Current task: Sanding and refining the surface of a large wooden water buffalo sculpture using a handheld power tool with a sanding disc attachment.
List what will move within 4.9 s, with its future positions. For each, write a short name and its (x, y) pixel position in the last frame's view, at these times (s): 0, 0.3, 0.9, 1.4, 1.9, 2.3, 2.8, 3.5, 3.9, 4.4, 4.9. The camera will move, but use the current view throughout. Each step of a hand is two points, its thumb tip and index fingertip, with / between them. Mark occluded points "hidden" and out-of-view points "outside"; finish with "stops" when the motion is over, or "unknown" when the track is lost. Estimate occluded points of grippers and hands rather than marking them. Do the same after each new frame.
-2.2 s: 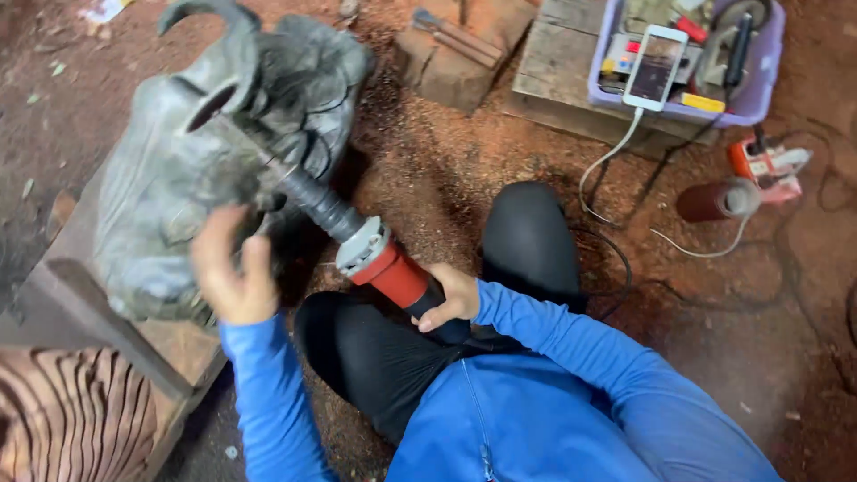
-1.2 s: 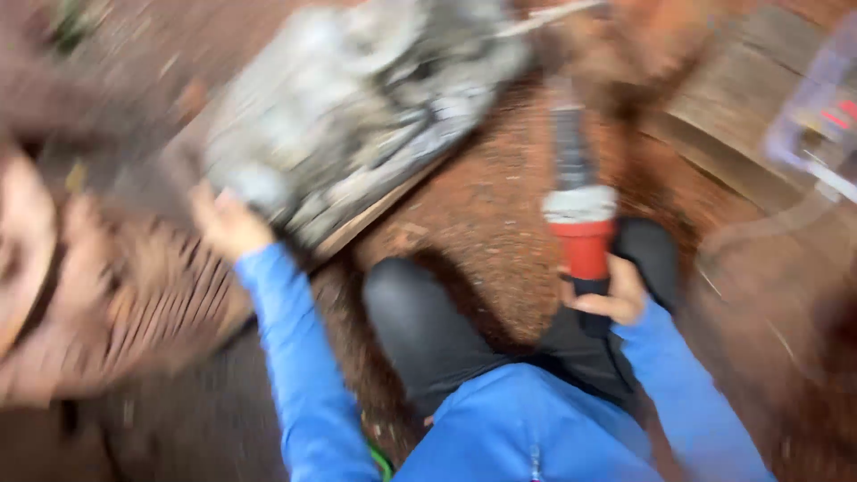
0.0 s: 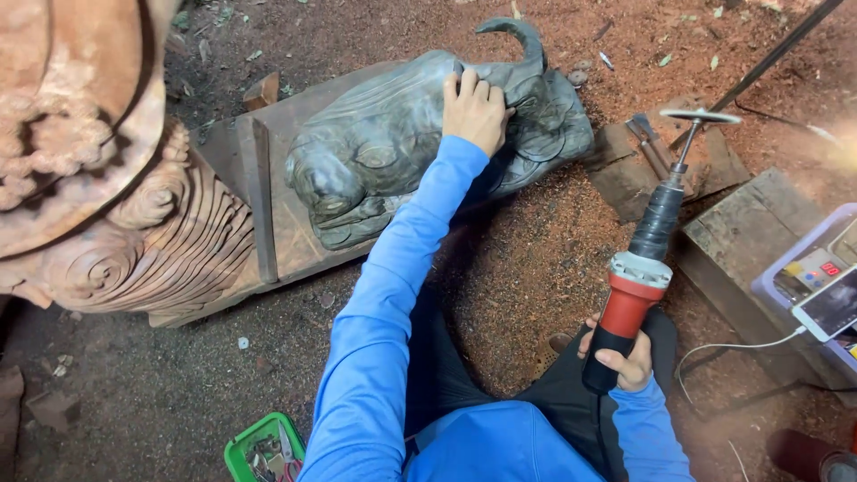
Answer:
red and black die grinder with sanding disc: (640, 272) (657, 274) (537, 281) (569, 219) (585, 222) (548, 235) (560, 229) (564, 231) (565, 233) (550, 225) (533, 223)
grey-green wooden water buffalo sculpture: (431, 145) (445, 167) (455, 159) stops
left hand: (511, 105)/(489, 103) (529, 150)/(509, 138) (502, 244)/(528, 229) (533, 172)/(553, 173) (545, 177)/(561, 175) (522, 180)/(537, 180) (528, 176)/(547, 176) (532, 181)/(550, 180) (531, 185)/(548, 183) (520, 175)/(538, 178) (503, 174)/(524, 175)
right hand: (598, 354)/(593, 318) (610, 351)/(605, 317) (552, 371)/(600, 284) (609, 331)/(604, 216) (636, 331)/(625, 212) (568, 347)/(582, 233) (591, 346)/(595, 222) (604, 353)/(599, 225) (604, 354)/(600, 227) (586, 341)/(583, 218) (564, 335)/(563, 220)

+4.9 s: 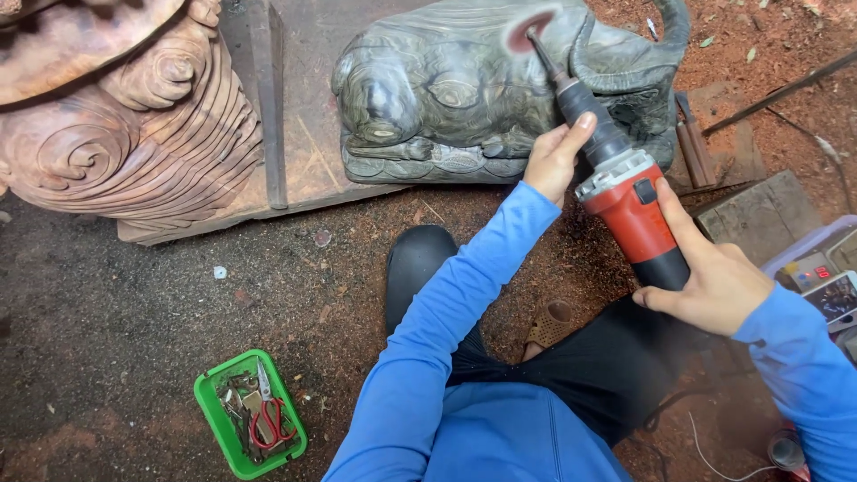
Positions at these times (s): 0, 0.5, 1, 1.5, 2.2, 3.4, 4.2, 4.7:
red and black die grinder with sanding disc: (616, 177) (600, 194) (590, 199) (561, 173) (563, 190) (541, 186) (480, 214) (458, 224)
left hand: (590, 118)/(604, 124) (572, 139)/(579, 141) (565, 146)/(571, 148) (544, 113)/(545, 127) (682, 371)/(689, 391) (532, 122)/(536, 117) (461, 159)/(457, 149) (421, 178)/(443, 170)
right hand: (637, 297)/(660, 177) (628, 307)/(643, 194) (617, 307)/(628, 200) (576, 282)/(600, 180) (570, 294)/(603, 193) (548, 289)/(581, 191) (503, 309)/(517, 221) (496, 306)/(489, 229)

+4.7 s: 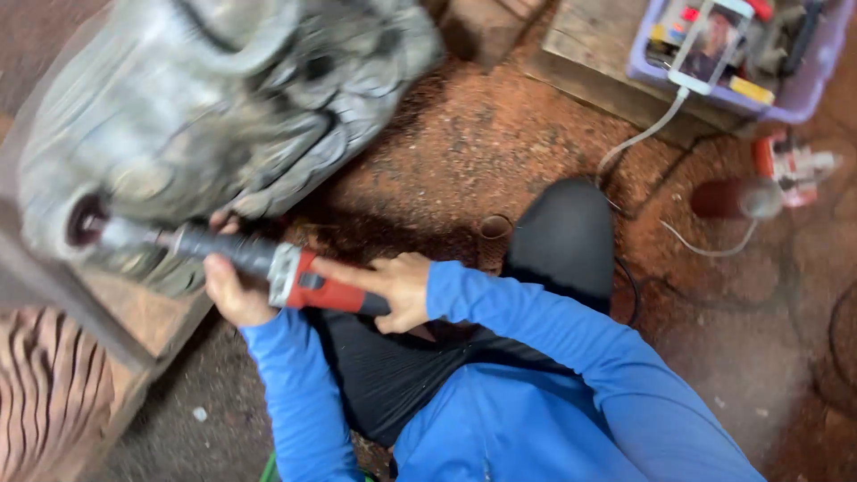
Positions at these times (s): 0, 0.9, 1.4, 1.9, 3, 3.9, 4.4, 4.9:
red and black die grinder with sanding disc: (284, 274) (326, 248) (335, 259) (339, 262) (352, 268) (368, 253) (352, 257) (353, 233)
left hand: (208, 255)/(236, 224) (259, 240)/(265, 202) (276, 248)/(274, 216) (269, 254)/(260, 223) (294, 241)/(299, 216) (309, 216)/(307, 195) (285, 232)/(283, 207) (295, 189)/(290, 177)
right hand: (378, 325)/(316, 261) (399, 292)/(357, 250) (414, 293)/(369, 258) (420, 295)/(378, 257) (418, 316)/(385, 260) (429, 310)/(403, 238) (420, 300)/(384, 241) (419, 294)/(391, 219)

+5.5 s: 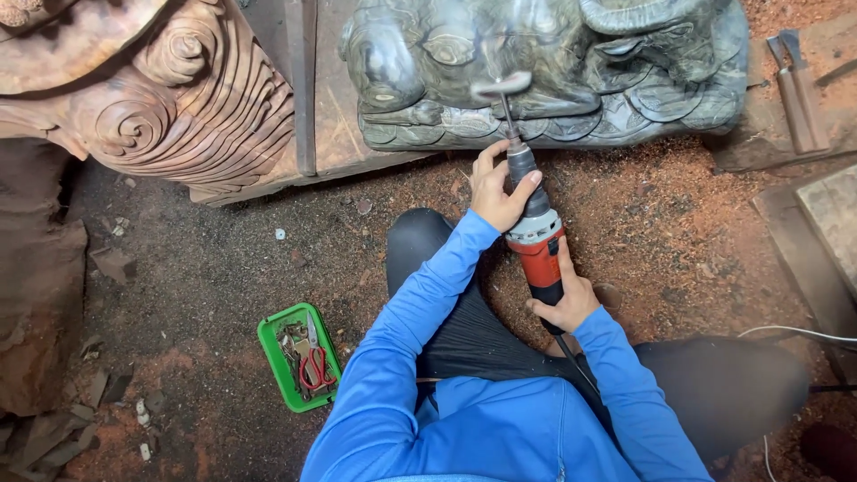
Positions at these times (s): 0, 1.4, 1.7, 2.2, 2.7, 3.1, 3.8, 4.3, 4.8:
red and black die grinder with sanding disc: (534, 228) (527, 217) (517, 210) (549, 213) (605, 149) (636, 141) (616, 133) (622, 136) (621, 144)
left hand: (537, 176)/(526, 168) (506, 171)/(505, 168) (493, 162)/(495, 159) (520, 168)/(521, 165) (524, 129)/(546, 129) (551, 123)/(575, 121) (536, 113)/(564, 101) (537, 120)/(568, 117) (544, 117)/(567, 105)
right hand: (530, 300)/(563, 235) (556, 289)/(561, 220) (548, 282)/(551, 212) (583, 287)/(581, 215) (732, 218)/(656, 127) (766, 193)/(665, 106) (753, 200)/(667, 105) (764, 202)/(674, 107) (754, 222)/(675, 123)

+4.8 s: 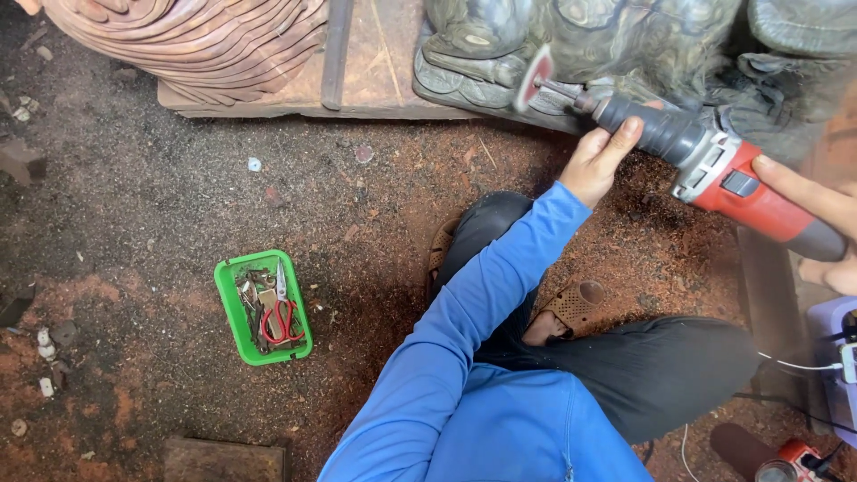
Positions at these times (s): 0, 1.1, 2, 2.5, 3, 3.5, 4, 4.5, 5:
red and black die grinder with sanding disc: (706, 166) (661, 191) (623, 206) (627, 204) (620, 206) (606, 200) (605, 212) (579, 208) (575, 204)
left hand: (643, 117)/(664, 109) (611, 143)/(629, 126) (597, 160)/(602, 145) (617, 165)/(617, 149) (603, 166)/(602, 156) (584, 159)/(588, 146) (595, 170)/(594, 155) (569, 163)/(567, 146) (563, 156)/(564, 138)
right hand: (800, 269)/(764, 157) (722, 285)/(707, 197) (653, 282)/(656, 213) (635, 270)/(663, 203) (632, 264)/(652, 202) (624, 263)/(641, 196) (613, 273)/(638, 213) (589, 272)/(612, 211) (590, 265)/(610, 202)

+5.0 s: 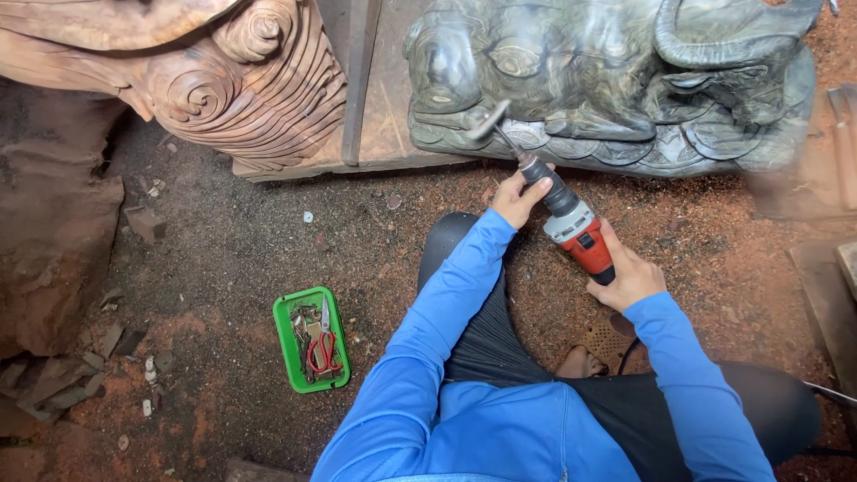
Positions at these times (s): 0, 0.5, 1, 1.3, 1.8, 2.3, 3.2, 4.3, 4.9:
red and black die grinder with sanding disc: (569, 224) (560, 217) (572, 219) (565, 222) (564, 219) (545, 198) (541, 205) (522, 207) (519, 208)
left hand: (550, 180)/(552, 164) (540, 173)/(542, 163) (553, 174)/(556, 158) (546, 176)/(550, 159) (546, 174)/(550, 160) (526, 144)/(528, 145) (531, 168)/(526, 165) (510, 170)/(506, 169) (508, 171)/(505, 167)
right hand: (592, 283)/(604, 219) (582, 276)/(593, 214) (592, 282)/(609, 218) (586, 284)/(601, 220) (582, 281)/(599, 216) (563, 267)/(583, 195) (553, 256)/(569, 198) (527, 254)/(545, 201) (524, 252)/(541, 201)

